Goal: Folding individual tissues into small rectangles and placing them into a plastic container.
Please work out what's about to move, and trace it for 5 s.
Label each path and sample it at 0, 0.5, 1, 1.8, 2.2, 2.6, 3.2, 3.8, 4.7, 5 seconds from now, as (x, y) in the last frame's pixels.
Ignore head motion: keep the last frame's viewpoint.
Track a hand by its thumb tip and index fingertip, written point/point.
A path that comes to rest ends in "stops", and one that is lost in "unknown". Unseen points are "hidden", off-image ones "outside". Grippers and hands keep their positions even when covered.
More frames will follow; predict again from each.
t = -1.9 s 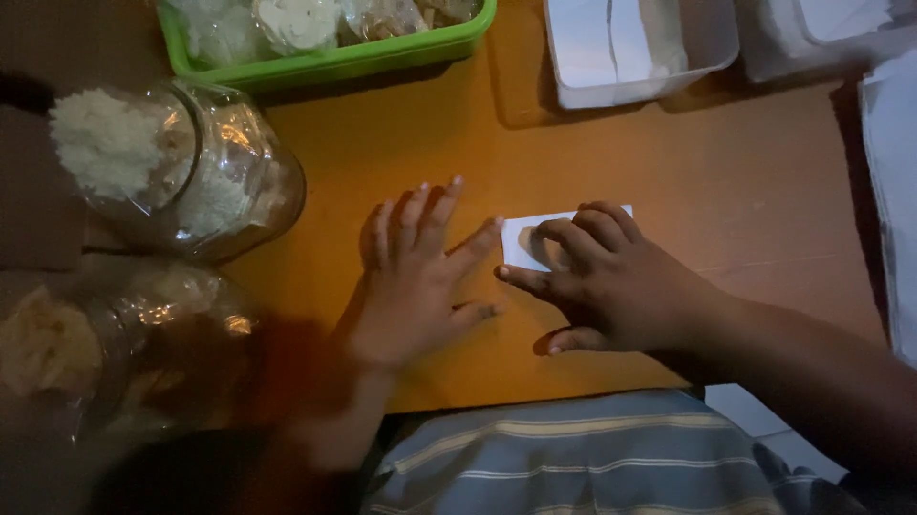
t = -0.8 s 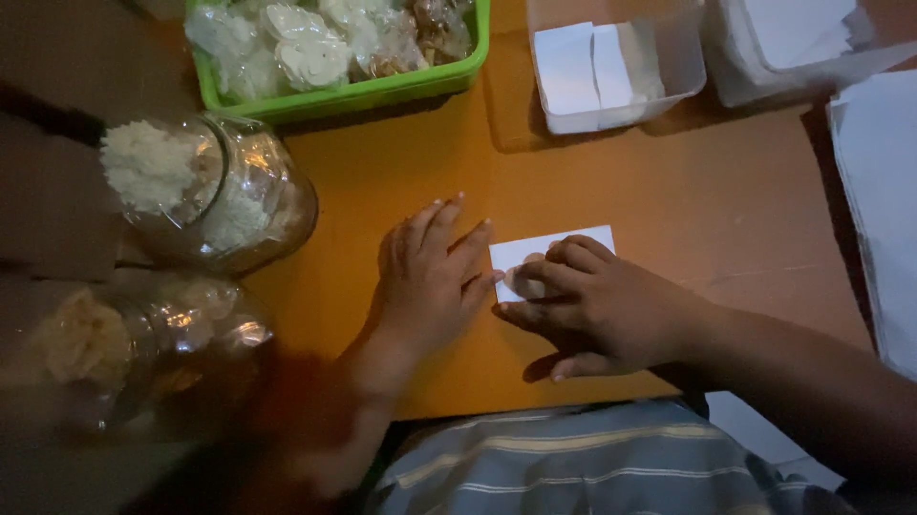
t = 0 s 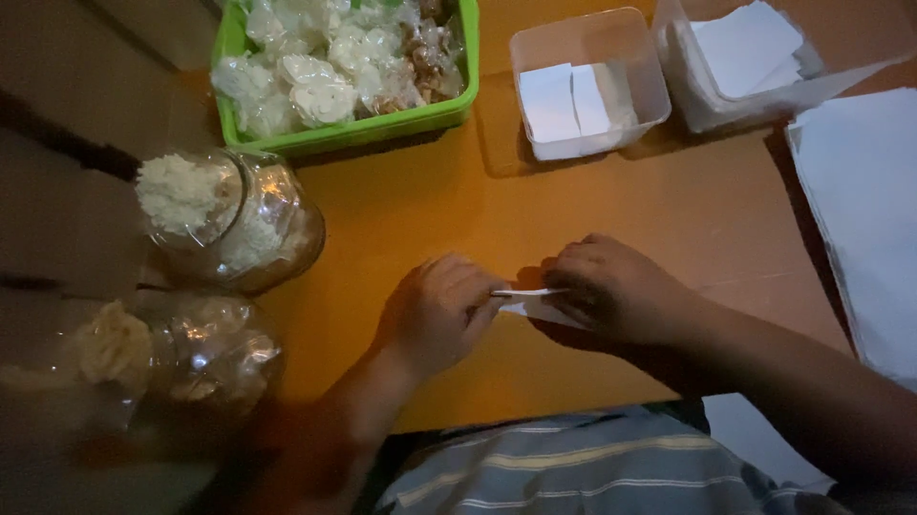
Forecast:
white tissue: (545, 298) (575, 153) (599, 27) (552, 95) (553, 99) stops
white tissue: (870, 229) (870, 229) (870, 229) (870, 229) (870, 229) (870, 229) (870, 229) (870, 229) (890, 218) (912, 215)
left hand: (501, 296)/(501, 285) (505, 151)/(499, 144) outside (549, 46)/(555, 52) (548, 44)/(551, 60) (527, 34)/(537, 43) (536, 50)/(540, 54) (749, 148)/(761, 129) (914, 270)/outside (842, 231)/(913, 210)
right hand: (543, 320)/(544, 290) (658, 123)/(653, 100) (654, 28)/(645, 3) (573, 147)/(570, 136) (567, 148)/(562, 136) (574, 122)/(575, 110) (561, 136)/(573, 157) (855, 133)/(842, 91) outside outside

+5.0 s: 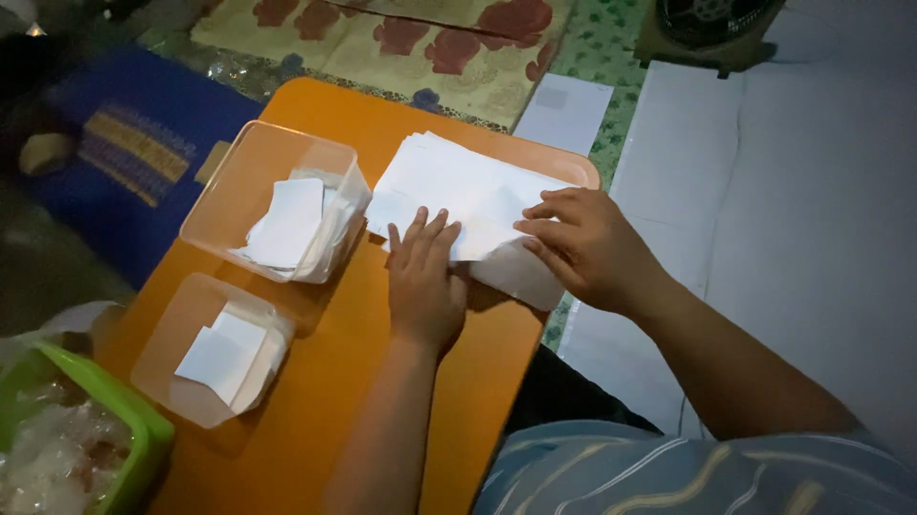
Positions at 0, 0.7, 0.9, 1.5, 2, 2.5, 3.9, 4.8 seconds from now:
white tissue: (480, 207) (349, 376) (317, 468) (344, 501) (342, 493) (347, 499) (324, 511) (309, 487)
left hand: (450, 264)/(458, 227) (238, 470)/(266, 441) outside outside outside/(290, 506) outside outside outside
right hand: (524, 243)/(518, 233) (418, 345)/(402, 347) (360, 421)/(344, 428) (396, 452)/(351, 458) outside outside/(272, 487) (340, 509)/(349, 502) (308, 486)/(315, 455)

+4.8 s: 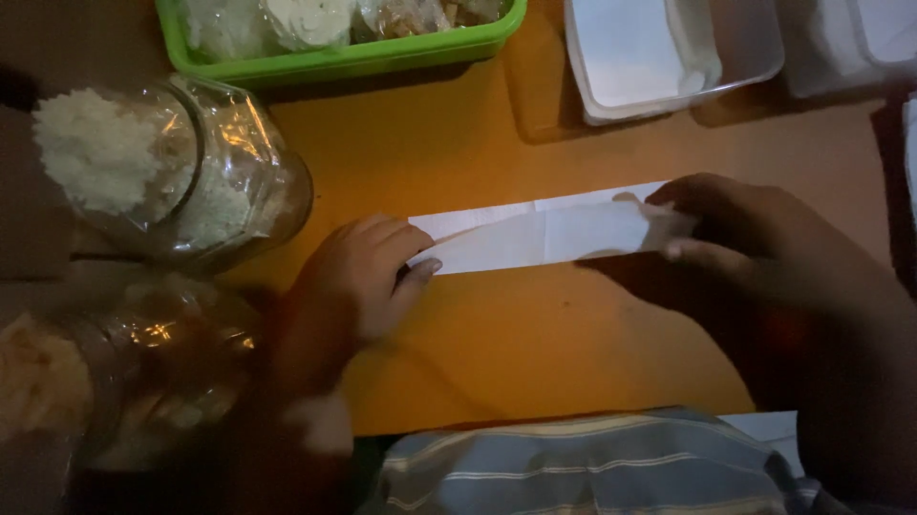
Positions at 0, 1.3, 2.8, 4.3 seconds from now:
left hand: (434, 268)/(426, 262) (560, 341)/(539, 238) (508, 322)/(481, 230) (451, 230)/(439, 207)
right hand: (633, 262)/(656, 243) (558, 332)/(553, 242) (571, 344)/(574, 243) (651, 245)/(639, 192)

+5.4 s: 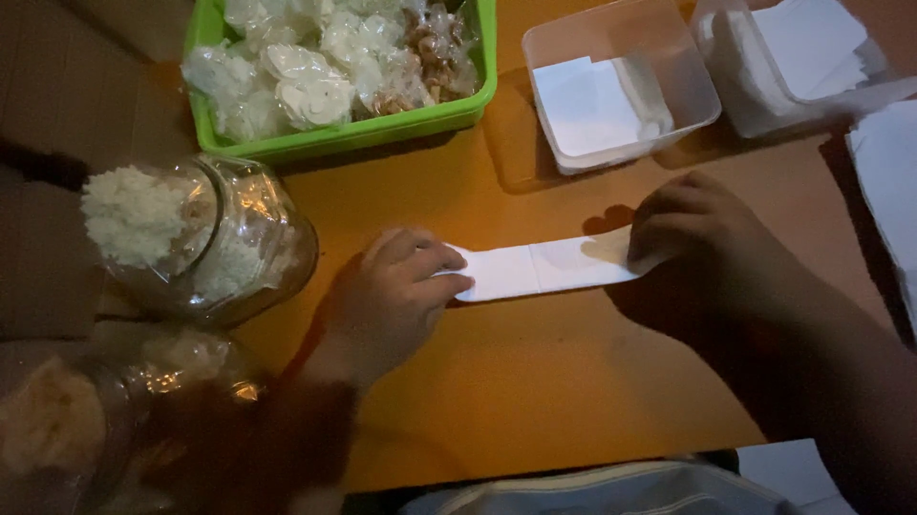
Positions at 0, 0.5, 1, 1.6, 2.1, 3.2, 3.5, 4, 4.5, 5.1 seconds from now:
white tissue: (534, 269) (535, 275) (536, 275) (533, 276) (529, 279) (570, 277) stops
left hand: (448, 281)/(466, 286) (529, 315)/(523, 251) (519, 312)/(500, 240) (466, 287)/(421, 230) (446, 285)/(435, 279) (500, 313)/(493, 277) (505, 309)/(499, 276) (506, 310)/(498, 280) (510, 314)/(498, 282) (508, 341)/(502, 262)
right hand: (639, 279)/(630, 259) (592, 309)/(567, 237) (559, 320)/(548, 244) (578, 319)/(557, 254) (561, 321)/(541, 301) (547, 361)/(534, 326) (548, 350)/(549, 328) (621, 275)/(616, 216) (532, 376)/(504, 296) (532, 382)/(506, 302)

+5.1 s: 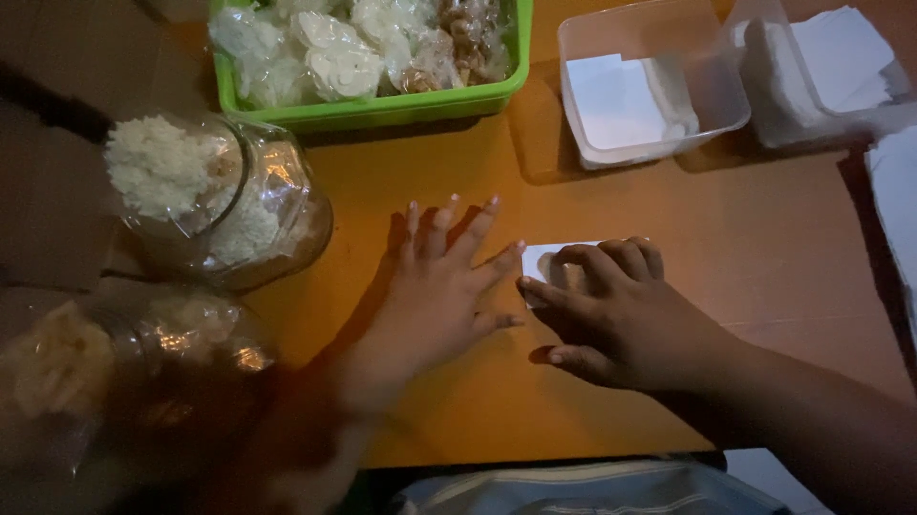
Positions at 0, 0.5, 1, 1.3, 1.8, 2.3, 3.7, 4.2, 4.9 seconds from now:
white tissue: (585, 270) (584, 269) (580, 274) (573, 282) (576, 269) (611, 187) (644, 90) (649, 81) (640, 89)
left hand: (521, 327)/(521, 248) (523, 335)/(525, 250) (526, 313)/(523, 247) (534, 296)/(512, 255) (541, 277)/(522, 272) (548, 170)/(540, 163) (629, 56)/(618, 47) (649, 33)/(637, 33) (635, 50)/(636, 22)
right hand: (545, 367)/(524, 287) (550, 377)/(524, 305) (582, 309)/(582, 229) (584, 316)/(575, 248) (601, 272)/(603, 259) (656, 218)/(653, 201) (670, 144)/(688, 111) (689, 140)/(691, 117) (703, 122)/(693, 115)

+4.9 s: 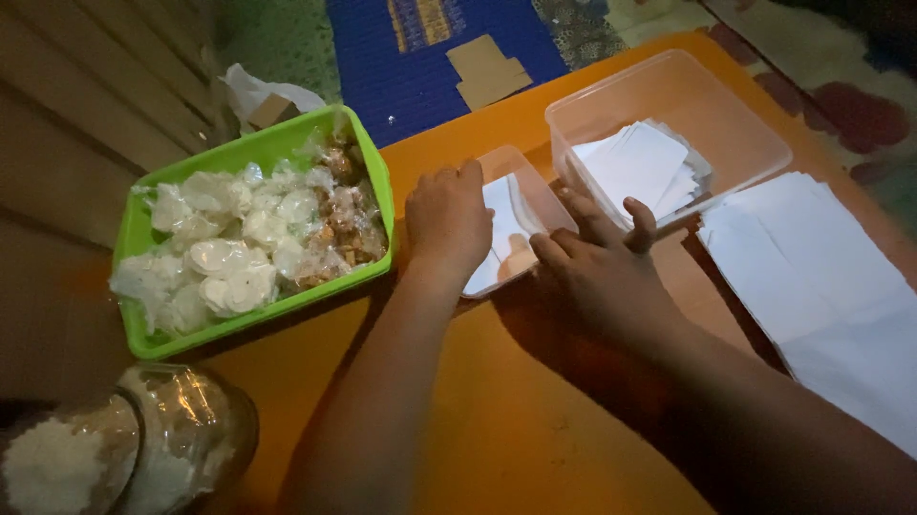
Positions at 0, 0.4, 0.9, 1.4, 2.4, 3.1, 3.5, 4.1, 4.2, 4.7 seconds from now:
white tissue: (496, 233) (499, 240) (488, 240) (478, 241) stops
white tissue: (820, 298) (820, 298) (820, 298) (846, 311) (856, 316) (851, 315) (877, 338) (574, 464) (532, 481) (477, 475)
left hand: (480, 206)/(474, 185) (496, 227)/(493, 214) (571, 233)/(574, 222) (754, 369)/(782, 326) (827, 389)/(827, 320) (807, 367)/(812, 315) (777, 316)/(800, 330) (494, 450)/(488, 443) (461, 467)/(457, 464) (410, 474)/(413, 469)
right hand: (551, 253)/(542, 247) (554, 251)/(546, 254) (657, 304)/(660, 252) (836, 421)/(871, 359) (892, 395)/(890, 390) outside/(915, 391) outside (671, 447)/(657, 399) (645, 440)/(636, 426) (571, 426)/(545, 391)

